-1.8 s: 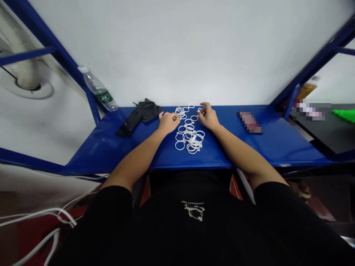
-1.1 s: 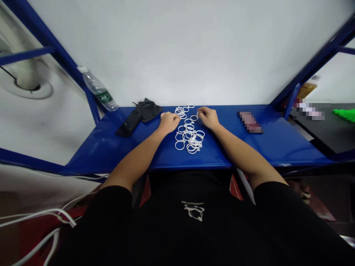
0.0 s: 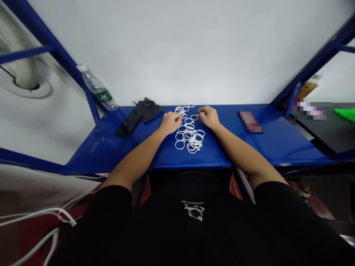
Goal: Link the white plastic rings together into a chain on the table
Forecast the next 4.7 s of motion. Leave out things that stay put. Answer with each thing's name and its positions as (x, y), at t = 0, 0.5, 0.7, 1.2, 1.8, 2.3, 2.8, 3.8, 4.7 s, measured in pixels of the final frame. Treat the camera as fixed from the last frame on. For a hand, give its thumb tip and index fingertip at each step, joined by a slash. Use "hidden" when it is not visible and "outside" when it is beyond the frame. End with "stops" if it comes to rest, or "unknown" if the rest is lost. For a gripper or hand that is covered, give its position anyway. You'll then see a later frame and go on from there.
white plastic ring: (194, 117) (194, 117) (194, 117) (194, 117) (193, 118) (198, 112) (200, 112) hidden hidden
left hand: (179, 120)/(183, 120) (178, 120)/(183, 120) (178, 120)/(183, 120) (179, 120)/(185, 121) (179, 122)/(185, 126) (184, 124)/(188, 119) (188, 124)/(188, 122) (182, 120)/(185, 120) (178, 120)/(184, 118)
right hand: (200, 113)/(196, 113) (201, 113)/(196, 116) (197, 119)/(189, 114) (200, 115)/(195, 111) (198, 118)/(195, 117) (199, 109)/(201, 109) (204, 108)/(201, 110) (191, 120)/(185, 117) (192, 121)/(190, 122)

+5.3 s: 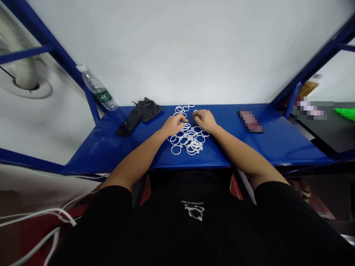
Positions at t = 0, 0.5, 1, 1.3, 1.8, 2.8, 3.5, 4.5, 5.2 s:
white plastic ring: hidden hidden (181, 117) (185, 115) (187, 116) (202, 111) (203, 109) hidden hidden
left hand: (181, 124)/(186, 122) (182, 121)/(184, 118) (180, 120)/(180, 121) (183, 119)/(184, 119) (186, 120)/(186, 121) (180, 116)/(183, 114) (178, 118)/(183, 117) (184, 121)/(186, 120) (187, 123)/(188, 124)
right hand: (195, 117)/(191, 116) (195, 117)/(191, 117) (196, 116)/(192, 119) (195, 118)/(190, 115) (193, 112)/(190, 110) (203, 106)/(205, 104) (206, 108)/(206, 108) unknown

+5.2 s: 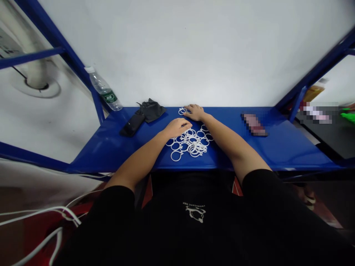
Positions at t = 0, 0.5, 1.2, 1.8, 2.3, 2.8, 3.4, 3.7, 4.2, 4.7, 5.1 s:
left hand: (190, 125)/(191, 126) (183, 123)/(183, 120) (179, 120)/(183, 120) (181, 121)/(186, 121) (181, 122)/(187, 125) (182, 119)/(188, 119) (176, 118)/(177, 118) (180, 115)/(179, 114) (182, 114)/(183, 113) (181, 118)/(184, 115) (180, 120)/(185, 121)
right hand: (183, 114)/(184, 107) (187, 121)/(183, 113) (202, 112)/(200, 114) (203, 117)/(199, 116) (205, 119)/(200, 121) (197, 117)/(191, 115) (200, 120)/(197, 120) (204, 118)/(200, 117) (204, 118)/(202, 122) (201, 123)/(193, 119) (199, 124)/(192, 120)

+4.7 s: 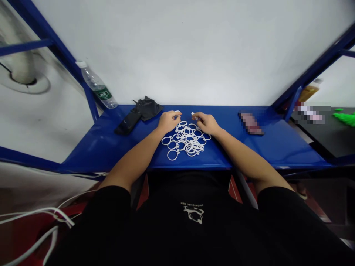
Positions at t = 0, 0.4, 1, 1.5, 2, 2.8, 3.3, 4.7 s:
white plastic ring: (193, 115) (193, 115) (195, 115) (190, 116) (189, 117) (188, 118) (189, 121) (196, 112)
left hand: (178, 117)/(181, 114) (177, 119)/(182, 119) (188, 124)/(190, 121) (188, 122)/(189, 120) (188, 119)/(187, 120) (189, 120)/(187, 121) (190, 120)/(186, 122) (188, 125)/(186, 128)
right hand: (198, 122)/(191, 117) (196, 123)/(189, 119) (194, 119)/(190, 116) (190, 120)/(189, 119) (190, 120)/(186, 121) (190, 120)/(186, 121) (191, 119)/(186, 120) (203, 126)/(198, 124)

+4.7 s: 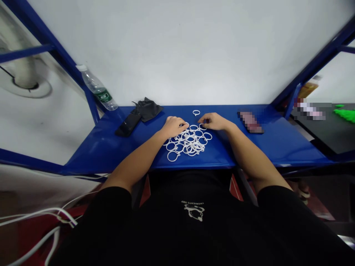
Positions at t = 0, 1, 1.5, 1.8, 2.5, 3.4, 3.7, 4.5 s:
white plastic ring: hidden hidden hidden hidden (189, 123) (198, 118) (197, 117) (198, 113)
left hand: (188, 125)/(186, 128) (189, 123)/(188, 125) (187, 124)/(188, 124) (186, 126)/(186, 127) (187, 125)/(188, 125) (185, 122)/(186, 122) (186, 124)/(185, 127) (186, 126)/(188, 120)
right hand: (203, 125)/(197, 124) (189, 122)/(189, 124) (196, 117)/(192, 116) (197, 122)/(192, 121) (192, 125)/(190, 126) (198, 117)/(196, 118) (201, 121)/(197, 120) (196, 122)/(191, 119)

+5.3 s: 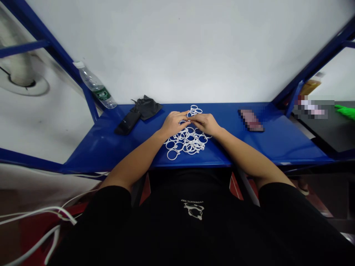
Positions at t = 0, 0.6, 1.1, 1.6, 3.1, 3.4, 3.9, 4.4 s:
left hand: (188, 122)/(189, 122) (189, 120)/(192, 120) (175, 112)/(167, 105) (171, 112)/(164, 105) (161, 112)/(147, 109) (179, 120)/(179, 114) (184, 119)/(184, 116) (186, 120)/(188, 120)
right hand: (191, 121)/(186, 121) (190, 120)/(190, 120) (195, 115)/(194, 115) (194, 119)/(190, 117) (188, 127)/(185, 125) (189, 126)/(184, 124) (189, 122)/(185, 118) (189, 120)/(187, 120)

